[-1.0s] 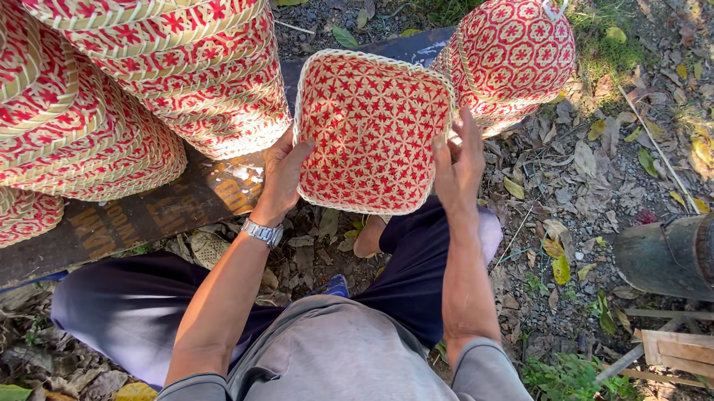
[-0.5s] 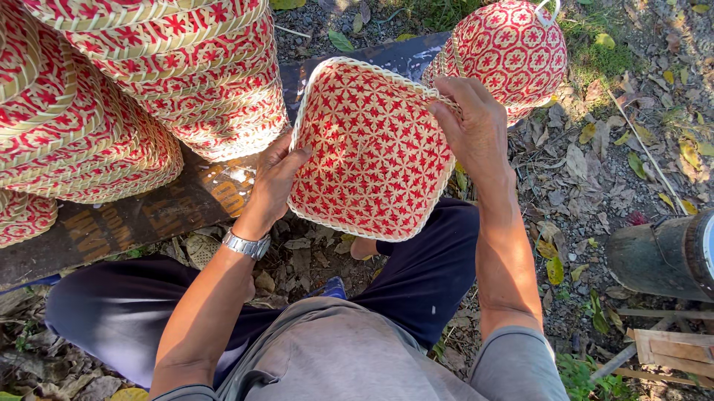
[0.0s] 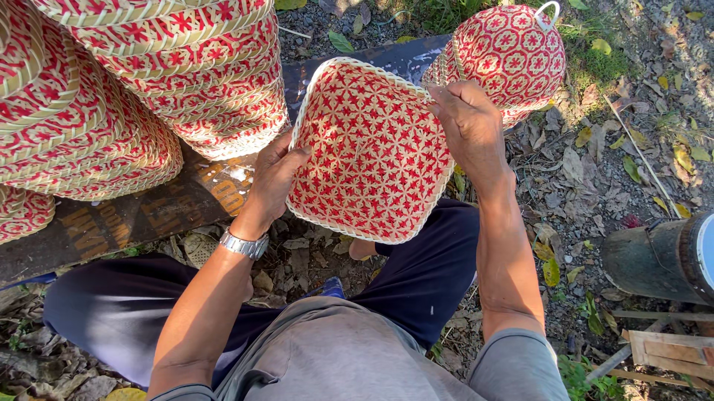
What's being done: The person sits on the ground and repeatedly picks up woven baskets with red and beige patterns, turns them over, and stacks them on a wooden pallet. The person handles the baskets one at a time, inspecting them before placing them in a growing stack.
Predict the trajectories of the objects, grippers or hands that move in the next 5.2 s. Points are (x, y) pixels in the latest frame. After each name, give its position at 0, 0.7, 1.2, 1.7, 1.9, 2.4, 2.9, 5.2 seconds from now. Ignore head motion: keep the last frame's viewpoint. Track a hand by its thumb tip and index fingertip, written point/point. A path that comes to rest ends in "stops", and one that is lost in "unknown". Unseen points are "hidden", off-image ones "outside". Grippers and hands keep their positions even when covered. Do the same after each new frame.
red and beige woven basket: (370, 150) (363, 162) (370, 172) (372, 168) (378, 160) (373, 137) (394, 104) hidden
left hand: (308, 150)/(318, 128) (391, 129)/(403, 99) (397, 114)/(426, 89) (388, 114)/(417, 80) (369, 122)/(378, 94) (362, 102)/(366, 109) (331, 130)/(351, 111) (243, 172)/(243, 160)
right hand: (434, 107)/(430, 90) (422, 112)/(410, 95) (419, 117)/(404, 108) (419, 115)/(411, 100) (420, 116)/(416, 96) (398, 149)/(413, 123) (484, 133)/(472, 109) unknown

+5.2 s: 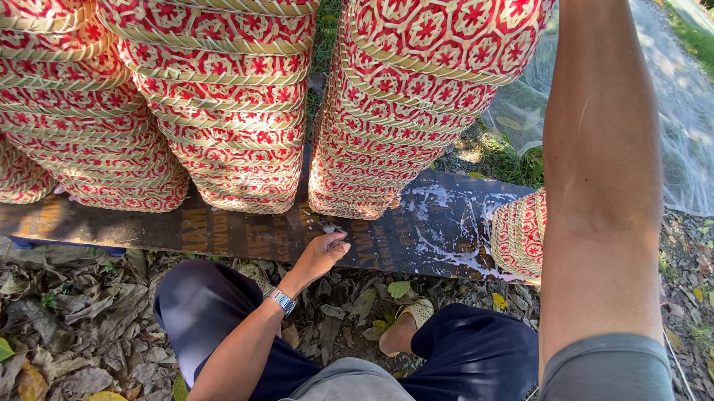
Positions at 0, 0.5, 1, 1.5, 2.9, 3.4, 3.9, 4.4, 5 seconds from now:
red and beige woven basket: (597, 229) (597, 229) (597, 229) (585, 226) (579, 215) (504, 208) (549, 200) (518, 196) (513, 207)
left hand: (346, 247)/(344, 234) (345, 245)/(343, 234) (343, 252)/(341, 242) (338, 270)/(335, 263) (512, 218)/(521, 208) (432, 186)/(447, 181) (453, 189)/(444, 175) (452, 203)/(449, 170) (439, 224)/(443, 186)

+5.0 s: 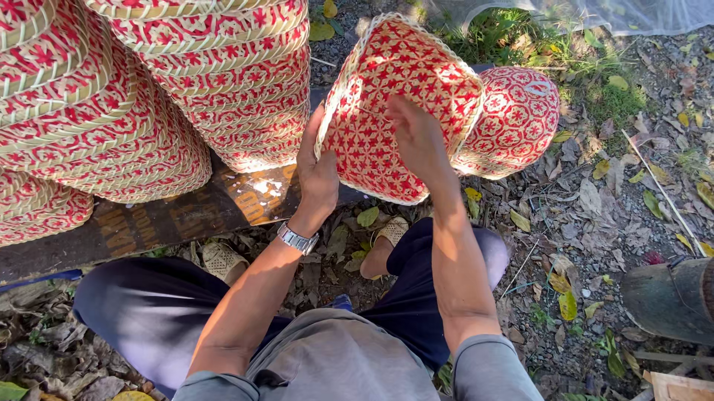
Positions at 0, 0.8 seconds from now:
red and beige woven basket: (399, 109) (409, 121)
left hand: (331, 153)/(322, 109) (340, 163)/(332, 121)
right hand: (404, 122)/(389, 97) (403, 131)/(398, 114)

